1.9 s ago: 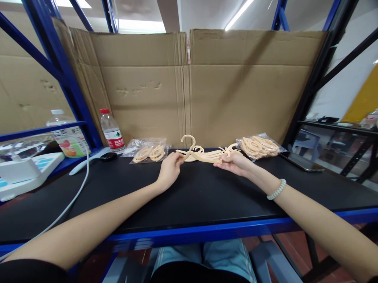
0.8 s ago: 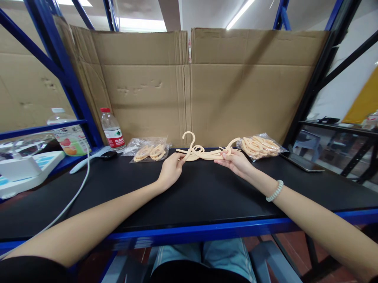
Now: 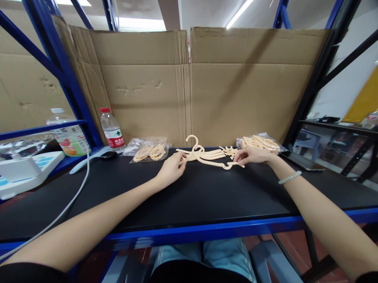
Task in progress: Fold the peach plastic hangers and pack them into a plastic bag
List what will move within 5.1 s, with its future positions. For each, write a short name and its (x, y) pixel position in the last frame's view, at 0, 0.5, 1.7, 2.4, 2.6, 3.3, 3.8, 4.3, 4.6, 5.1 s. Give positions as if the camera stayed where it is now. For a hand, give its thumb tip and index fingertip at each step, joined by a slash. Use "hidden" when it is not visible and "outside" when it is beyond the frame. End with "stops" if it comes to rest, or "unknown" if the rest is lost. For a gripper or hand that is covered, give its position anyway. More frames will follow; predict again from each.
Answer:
peach plastic hanger: (204, 161) (206, 172) stops
peach plastic hanger: hidden (203, 157) (203, 157) (201, 157) (200, 153) (201, 152) (198, 147) (200, 148) (200, 149) (204, 150)
small peach hanger end piece: hidden hidden hidden (233, 151) (235, 148) (236, 142) (237, 138) (237, 143) (235, 146) (231, 146)
left hand: (183, 162)/(186, 159) (184, 174)/(186, 175) (178, 161)/(181, 159) (177, 160)/(180, 160) (178, 157)/(180, 157) (176, 159)/(180, 157) (173, 156)/(176, 155) (175, 157)/(178, 156) (176, 158)/(178, 156) (178, 159)/(181, 157)
right hand: (239, 166)/(236, 163) (247, 172)/(245, 172) (237, 156)/(232, 155) (237, 153)/(232, 154) (239, 149)/(234, 149) (242, 144)/(241, 140) (237, 145)/(241, 143) (228, 149)/(233, 147) (224, 152)/(227, 151) (219, 153)/(222, 155)

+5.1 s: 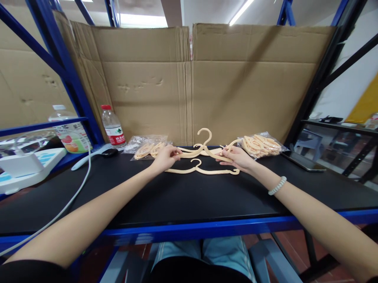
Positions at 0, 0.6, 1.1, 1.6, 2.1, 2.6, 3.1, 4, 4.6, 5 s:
peach plastic hanger: (205, 149) (204, 148) (201, 146) (200, 145) (200, 145) (202, 146) (202, 145) (199, 145) (196, 141) (201, 150)
left hand: (178, 157)/(181, 155) (176, 156)/(180, 154) (175, 155)/(178, 154) (174, 154)/(177, 153) (173, 155)/(176, 153) (173, 155)/(178, 153) (175, 155)/(178, 153) (183, 155)/(186, 155) (176, 149)/(177, 152) (181, 156)/(182, 158)
right hand: (220, 151)/(223, 153) (220, 153)/(224, 154) (225, 152)/(227, 152) (225, 152)/(226, 151) (228, 151)/(230, 150) (227, 154)/(231, 150) (224, 152)/(230, 150) (226, 148)/(228, 145) (243, 136)/(244, 132) (224, 153)/(219, 154)

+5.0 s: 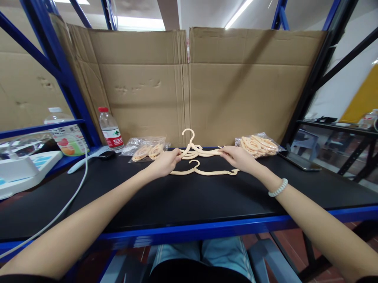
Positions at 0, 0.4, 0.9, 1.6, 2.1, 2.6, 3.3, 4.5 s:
peach plastic hanger: (200, 152) (203, 167) (204, 173) (203, 170) stops
peach plastic hanger: hidden hidden (199, 154) (199, 154) (199, 154) (199, 154) (199, 153) (191, 133)
left hand: (180, 157)/(181, 160) (181, 169)/(179, 173) (186, 177)/(188, 170) (184, 172)/(188, 171) (186, 168)/(187, 166) (181, 156)/(184, 155) (187, 155)/(186, 156) (182, 145)/(184, 146)
right hand: (222, 154)/(217, 155) (225, 171)/(225, 173) (226, 178)/(224, 175) (220, 171)/(215, 170) (219, 168)/(213, 166) (215, 156)/(212, 152) (213, 156)/(213, 157) (227, 145)/(223, 143)

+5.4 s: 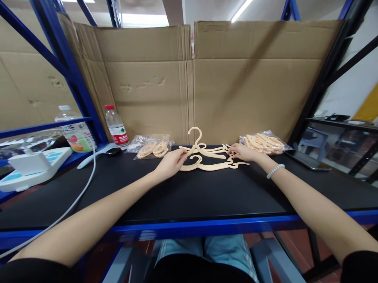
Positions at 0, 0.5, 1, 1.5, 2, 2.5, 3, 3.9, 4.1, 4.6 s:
peach plastic hanger: (197, 149) (197, 150) (197, 149) (198, 150) (198, 149) (196, 148) (195, 147) (194, 145) (197, 145) (195, 141)
small peach hanger end piece: hidden hidden hidden hidden (236, 147) (232, 138) (225, 137) stops
left hand: (186, 157)/(189, 157) (186, 157)/(189, 157) (186, 157)/(189, 157) (186, 158)/(189, 157) (186, 158)/(190, 157) (186, 156)/(188, 156) (185, 155)/(187, 155) (183, 155)/(186, 154) (185, 154)/(188, 153) (212, 159)/(210, 155)
right hand: (232, 157)/(228, 155) (231, 155)/(229, 157) (231, 151)/(228, 153) (240, 154)/(230, 154) (238, 148)/(233, 150) (239, 129)/(238, 131) (227, 137)/(227, 137) (219, 150)/(220, 150) (214, 152)/(217, 152) (211, 150)/(216, 150)

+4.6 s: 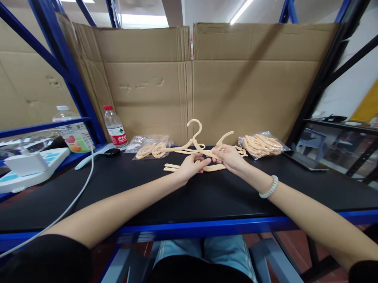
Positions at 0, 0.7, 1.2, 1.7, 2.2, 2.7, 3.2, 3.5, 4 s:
peach plastic hanger: (194, 141) (183, 149) (184, 149) (183, 149) (183, 149) (182, 150) (182, 150) (179, 149) (184, 153)
small peach hanger end piece: (222, 139) (218, 144) (218, 145) (219, 144) (220, 147) (220, 148) (221, 147) (223, 146) (224, 150)
left hand: (211, 160)/(209, 156) (206, 155)/(204, 155) (207, 156)/(204, 156) (207, 156)/(203, 156) (205, 156)/(201, 156) (205, 157)/(202, 157) (205, 157)/(202, 157) (201, 153)/(200, 155) (198, 151)/(197, 155)
right hand: (211, 150)/(215, 150) (209, 157)/(214, 156) (213, 159)/(216, 156) (213, 159)/(216, 157) (213, 160)/(216, 158) (215, 160)/(215, 159) (212, 162)/(214, 158) (209, 159)/(212, 156) (231, 143)/(231, 143)

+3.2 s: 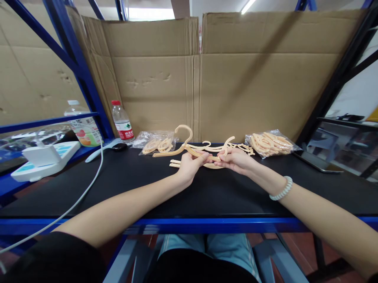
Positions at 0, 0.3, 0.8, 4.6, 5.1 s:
peach plastic hanger: (186, 147) (184, 146) (189, 150) (210, 171) (210, 171)
small peach hanger end piece: (226, 145) (228, 143) (229, 147) (250, 172) (250, 172)
left hand: (211, 153)/(208, 154) (207, 149)/(206, 151) (204, 148)/(203, 151) unknown
right hand: (218, 159)/(220, 155) (215, 156)/(218, 153) (238, 140)/(238, 140) unknown

